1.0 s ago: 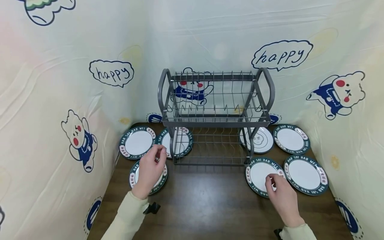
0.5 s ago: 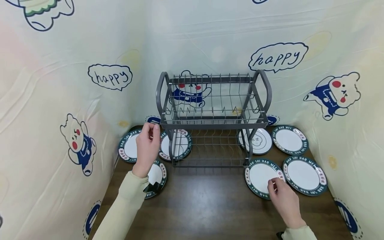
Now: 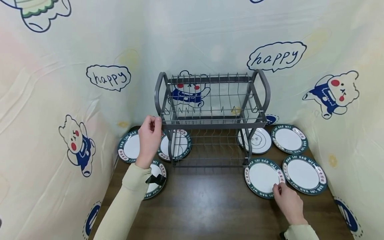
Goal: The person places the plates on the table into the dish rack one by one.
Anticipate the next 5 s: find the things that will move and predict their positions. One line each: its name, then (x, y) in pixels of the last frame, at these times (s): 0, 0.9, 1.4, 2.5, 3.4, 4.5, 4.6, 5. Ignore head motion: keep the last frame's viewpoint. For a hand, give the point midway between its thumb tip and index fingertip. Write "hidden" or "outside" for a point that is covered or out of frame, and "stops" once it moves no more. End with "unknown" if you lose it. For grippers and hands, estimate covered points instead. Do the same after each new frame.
white plate with green lettered rim: (264, 179) (264, 179) (264, 179) (266, 179) (268, 180) (272, 181) stops
right hand: (273, 190) (278, 194) (277, 194) (274, 196) (278, 196) (282, 198) stops

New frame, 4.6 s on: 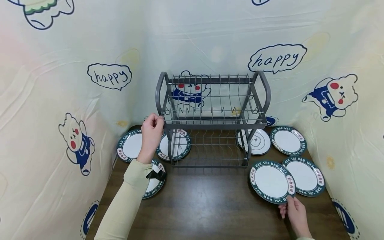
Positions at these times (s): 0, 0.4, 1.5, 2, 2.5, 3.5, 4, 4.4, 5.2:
white plate with green lettered rim: (272, 181) (274, 181) (274, 178) (275, 178) (275, 177) (277, 175) (278, 175) (281, 174) (286, 172)
right hand: (280, 199) (283, 199) (285, 196) (288, 197) (289, 195) (294, 195) (296, 194) (298, 194) (307, 189)

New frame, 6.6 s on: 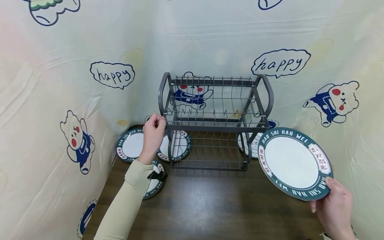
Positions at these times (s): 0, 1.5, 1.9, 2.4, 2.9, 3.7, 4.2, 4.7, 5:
white plate with green lettered rim: (293, 163) (298, 138) (299, 126) (298, 105) (294, 93) (285, 82) (279, 82) (273, 81) (270, 83)
right hand: (317, 178) (323, 152) (324, 137) (322, 116) (319, 102) (308, 91) (301, 89) (292, 88) (286, 89)

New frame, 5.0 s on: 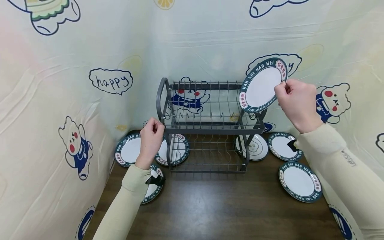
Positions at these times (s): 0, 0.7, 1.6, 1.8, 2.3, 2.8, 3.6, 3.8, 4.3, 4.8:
white plate with green lettered rim: (263, 85) (258, 89) (255, 91) stops
right hand: (279, 91) (268, 94) (265, 95) (264, 95) (266, 94) (271, 102) (278, 116) (280, 119) (284, 128) (287, 135)

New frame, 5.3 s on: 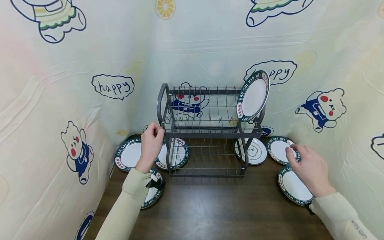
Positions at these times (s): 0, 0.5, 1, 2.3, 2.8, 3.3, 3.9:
right hand: (285, 149) (288, 157) (292, 164) (304, 178) (308, 185) (312, 193) (311, 202)

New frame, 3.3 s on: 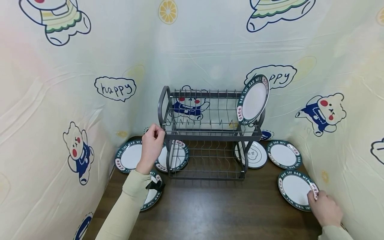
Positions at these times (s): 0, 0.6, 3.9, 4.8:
right hand: (312, 197) (311, 206) (306, 215) (302, 209)

